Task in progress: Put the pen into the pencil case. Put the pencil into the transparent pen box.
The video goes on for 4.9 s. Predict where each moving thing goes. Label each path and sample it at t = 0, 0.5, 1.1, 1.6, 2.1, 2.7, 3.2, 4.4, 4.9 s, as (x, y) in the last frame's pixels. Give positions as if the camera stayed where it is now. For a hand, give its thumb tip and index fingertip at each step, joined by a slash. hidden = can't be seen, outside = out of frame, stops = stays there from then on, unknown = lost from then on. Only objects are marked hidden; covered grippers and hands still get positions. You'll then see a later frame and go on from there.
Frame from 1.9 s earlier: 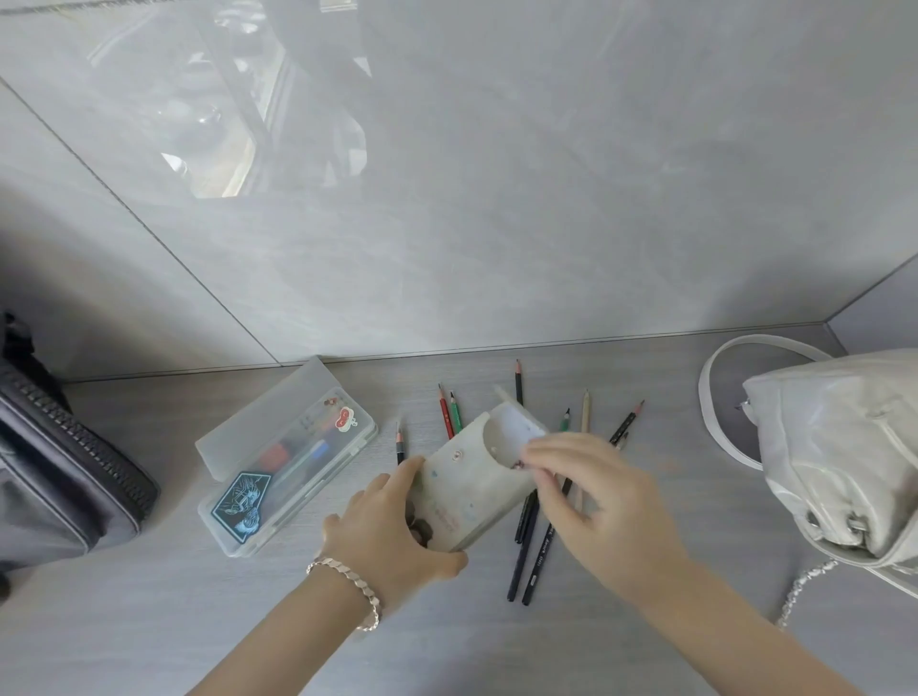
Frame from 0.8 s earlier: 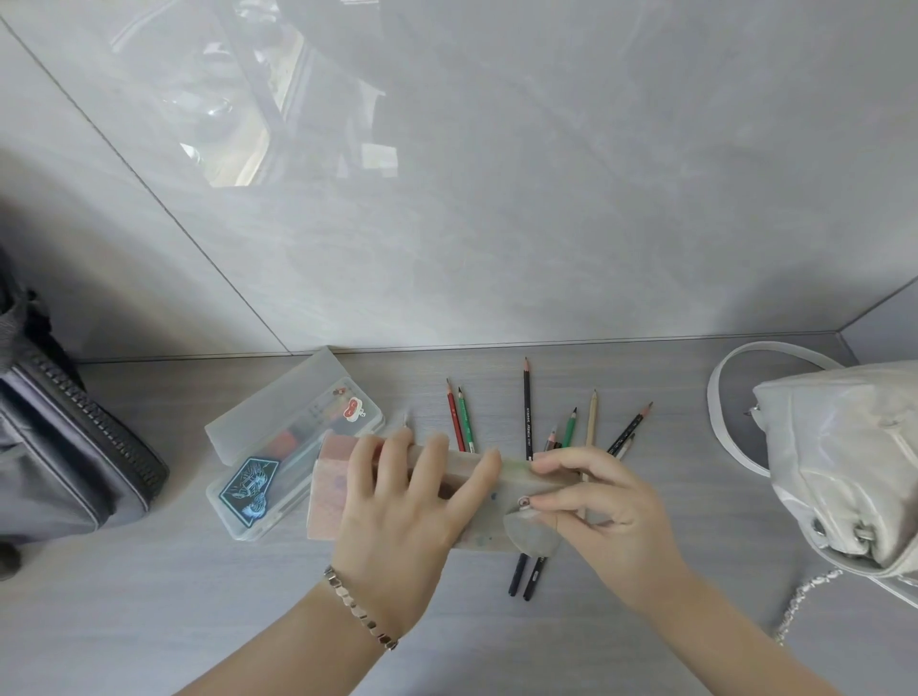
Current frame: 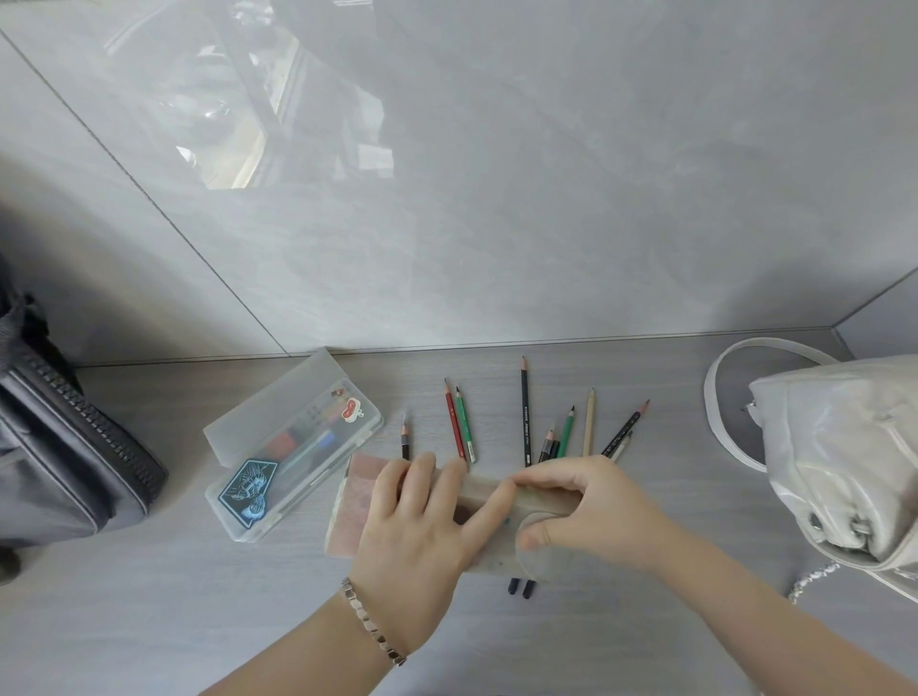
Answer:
pink and white cartoon pencil case: (448, 521) (393, 491) (283, 469) stops
plain frosted pen box: (273, 406) (273, 406) (276, 390) (255, 382) (486, 418) (468, 458) (454, 462) (494, 469) (455, 444)
tan wooden pencil: (588, 438) (588, 438) (588, 438) (588, 438) (588, 438) (588, 438) (581, 479) (488, 514) (465, 465)
black pencil with red tip: (614, 443) (614, 443) (614, 443) (614, 443) (614, 443) (614, 443) (605, 420) (494, 426) (459, 456)
left hand: (436, 521)/(493, 472) (428, 523)/(387, 444) (251, 402)/(247, 375) (253, 419)/(230, 391) (504, 474)/(471, 451) (449, 486)/(466, 467) (454, 492)/(449, 472) (500, 510)/(487, 471) (474, 462)/(437, 444)
right hand: (514, 541)/(505, 477) (458, 434)/(456, 383) (460, 436)/(448, 433) (457, 433)/(441, 431) (512, 360)/(482, 367) (580, 423)/(584, 413) (601, 429)/(622, 413) (476, 461)/(489, 458) (538, 443)/(564, 437)

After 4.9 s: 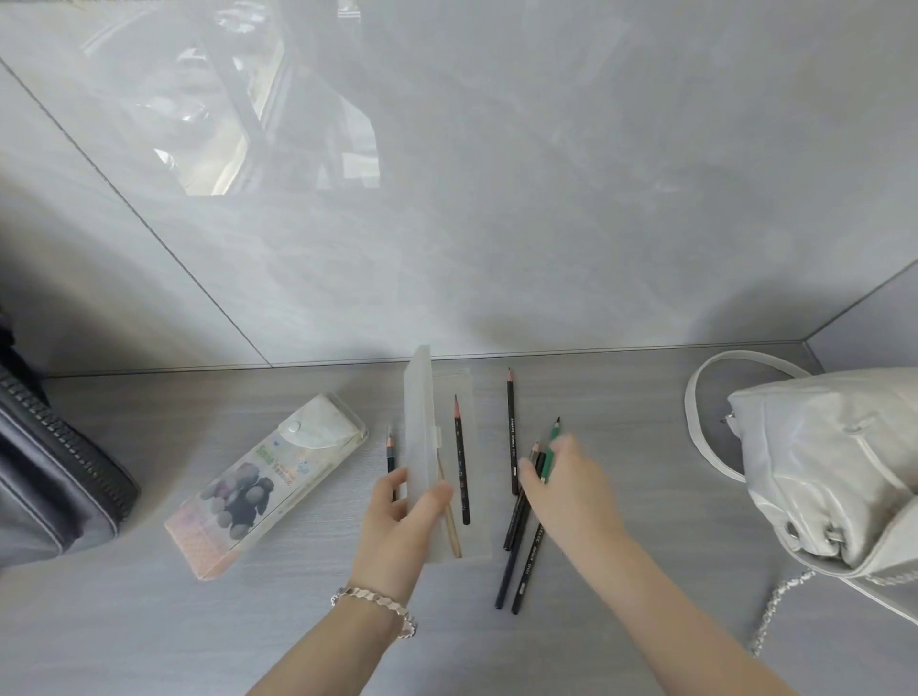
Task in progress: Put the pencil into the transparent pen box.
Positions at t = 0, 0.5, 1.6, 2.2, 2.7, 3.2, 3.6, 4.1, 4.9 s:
plain frosted pen box: (445, 459) (441, 485) (470, 479) (442, 465) (452, 467) (467, 464) (470, 462) (466, 461) (463, 459)
bunch of black and green pencils: (525, 524) (527, 514) (480, 511) (474, 498) (478, 472) (479, 471) (484, 469) (480, 472) (475, 480)
left hand: (463, 477)/(424, 457) (459, 503)/(423, 486) (482, 514)/(460, 483) (469, 481)/(439, 473) (458, 494)/(434, 466) (460, 510)/(457, 462) (468, 519)/(464, 463) (466, 511)/(451, 460) (459, 507)/(450, 459)
right hand: (526, 455)/(551, 449) (522, 471)/(534, 479) (473, 450)/(493, 474) (473, 440)/(503, 494) (519, 358)/(522, 404) (465, 426)/(488, 385) (483, 410)/(500, 375) (473, 432)/(492, 382) (463, 427)/(462, 419)

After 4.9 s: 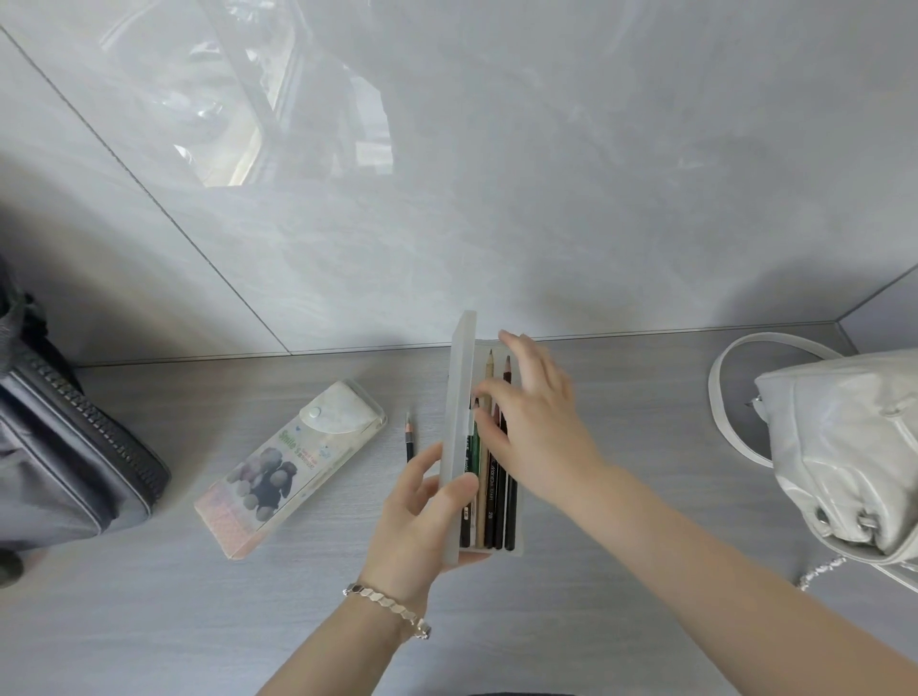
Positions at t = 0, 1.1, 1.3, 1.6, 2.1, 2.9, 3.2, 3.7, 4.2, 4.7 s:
plain frosted pen box: (482, 442) (461, 424) (455, 420) (431, 411) (374, 404) (405, 413) (423, 411) (430, 407) (433, 403) (416, 401)
bunch of black and green pencils: (495, 462) (439, 423) stops
black pencil: (524, 409) (524, 409) (524, 409) (524, 409) (472, 375) (391, 384) (426, 405) (465, 403) (455, 355) (399, 411)
red and green pencil pair: (449, 402) (449, 402) (449, 402) (449, 402) (449, 402) (431, 406) (443, 432) (454, 424) stops
left hand: (479, 489)/(469, 442) (453, 451)/(446, 422) (457, 457)/(447, 420) (436, 437)/(421, 415) (389, 426)/(374, 410) (413, 439)/(403, 417) (428, 433)/(426, 419) (428, 436)/(426, 410) (434, 437)/(427, 407) (428, 430)/(423, 408)
right hand: (481, 411)/(480, 403) (436, 539)/(453, 426) (432, 560)/(442, 443) (500, 391)/(502, 377) (481, 392)/(492, 392) (415, 427)/(434, 438) (425, 436)/(448, 410) (441, 434)/(479, 408) (460, 348)/(444, 343) (421, 414)/(423, 360)

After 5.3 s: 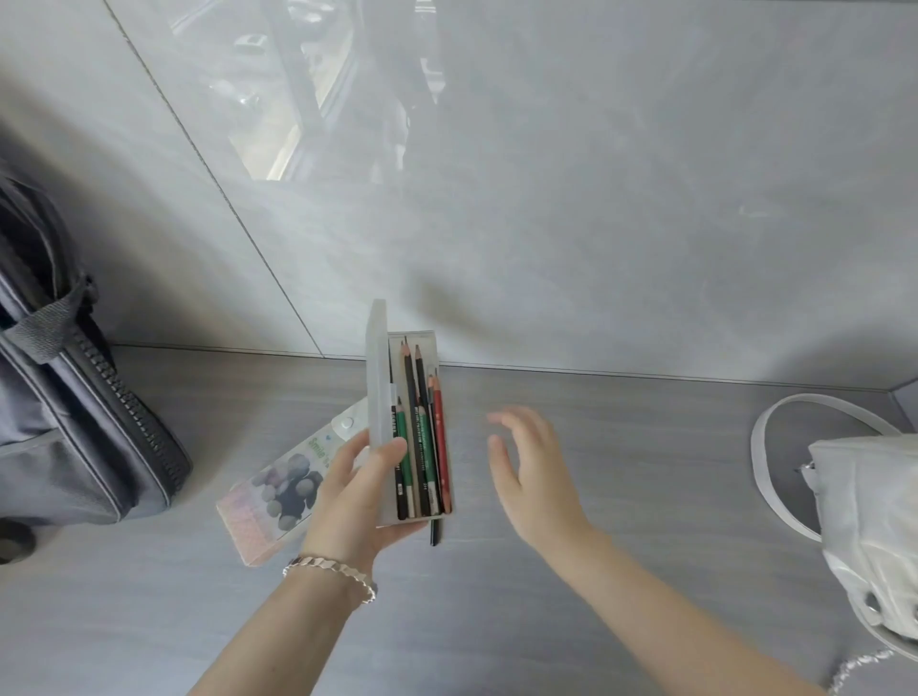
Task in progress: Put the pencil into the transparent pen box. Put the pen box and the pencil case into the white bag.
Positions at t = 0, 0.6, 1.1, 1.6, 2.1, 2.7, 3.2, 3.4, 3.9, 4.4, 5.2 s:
plain frosted pen box: (410, 420) (371, 427) (468, 437) (508, 435) (509, 461) (418, 505) (395, 514) stops
white quilted bag: (875, 534) (875, 534) (875, 534) (875, 534) (875, 534) (875, 534) (875, 534) (875, 534) (884, 517) (828, 496) (555, 478)
short black pencil: (435, 528) (444, 474) (480, 449) (502, 468) hidden hidden hidden hidden hidden hidden hidden
left hand: (406, 445)/(399, 425) (368, 444)/(359, 426) (471, 470)/(457, 440) (510, 475)/(490, 434) (516, 524)/(462, 442) (400, 636)/(374, 528) (562, 519)/(554, 488) (671, 525)/(658, 492) (725, 574)/(708, 538) (820, 569)/(805, 534) (537, 487)/(516, 534)
right hand: (486, 433)/(482, 416) (442, 465)/(456, 426) (453, 439)/(462, 358) (501, 462)/(544, 392) (516, 464)/(491, 486) (508, 524)/(509, 548) (629, 544)/(612, 534) (830, 543)/(776, 507) outside outside (602, 522)/(614, 521)

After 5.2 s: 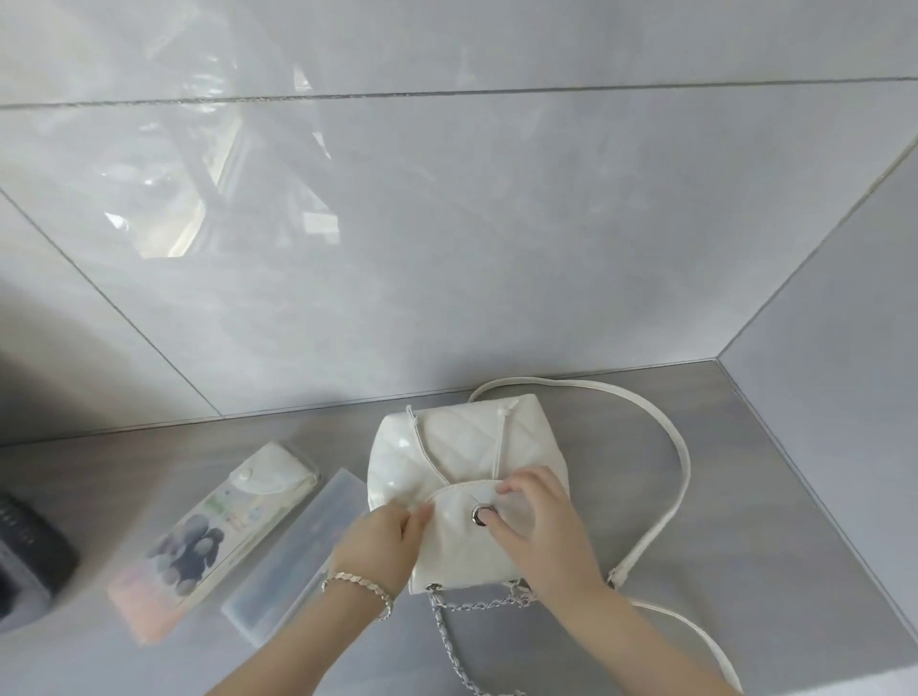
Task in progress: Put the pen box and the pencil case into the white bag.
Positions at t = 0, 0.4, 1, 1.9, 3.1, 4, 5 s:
pink and white cartoon pencil case: (212, 540) (212, 540) (212, 540) (212, 540) (212, 540) (212, 540) (493, 422)
white quilted bag: (468, 491) (469, 493) (470, 494) (474, 501) (489, 493) (489, 510) (495, 552)
left hand: (425, 493)/(408, 539) (423, 497)/(412, 548) (430, 503)/(423, 546) (476, 597)/(455, 488) (464, 435)/(439, 463) (408, 402)/(406, 410) (530, 462)/(459, 331)
right hand: (479, 509)/(490, 506) (467, 519)/(471, 525) (477, 526)/(471, 520) (461, 524)/(489, 519) (473, 564)/(467, 525) (469, 458)/(463, 433) (478, 385)/(477, 378)

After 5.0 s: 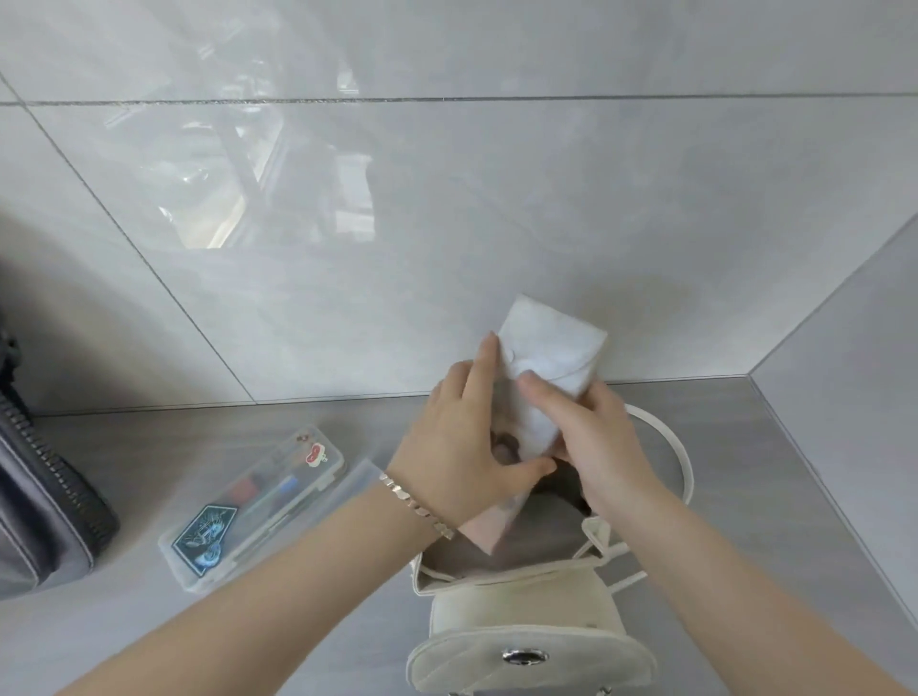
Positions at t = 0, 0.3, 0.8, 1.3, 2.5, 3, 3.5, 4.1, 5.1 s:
pink and white cartoon pencil case: (524, 419) (537, 458) (478, 515) (513, 508) (492, 498) stops
clear pen box with stickers: (251, 508) (251, 508) (251, 508) (251, 508) (444, 409) (517, 428) (477, 497) (510, 485) (519, 493)
white quilted bag: (519, 545) (512, 543) (525, 543) (522, 529) (519, 526) (516, 532) (522, 541) (532, 530) (518, 540)
left hand: (558, 461)/(494, 328) (402, 485)/(439, 438) (415, 492)/(451, 465) (410, 482)/(435, 440) (483, 443)/(410, 364) (432, 493)/(445, 465) (474, 481)/(490, 498) (422, 504)/(464, 425) (423, 528)/(454, 451)
right hand: (511, 381)/(510, 374) (523, 484)/(520, 444) (503, 584)/(490, 537) (460, 534)/(444, 478) (452, 405)/(429, 421) (502, 456)/(517, 424) (514, 526)/(488, 452) (489, 523)/(473, 470) (419, 517)/(436, 497)

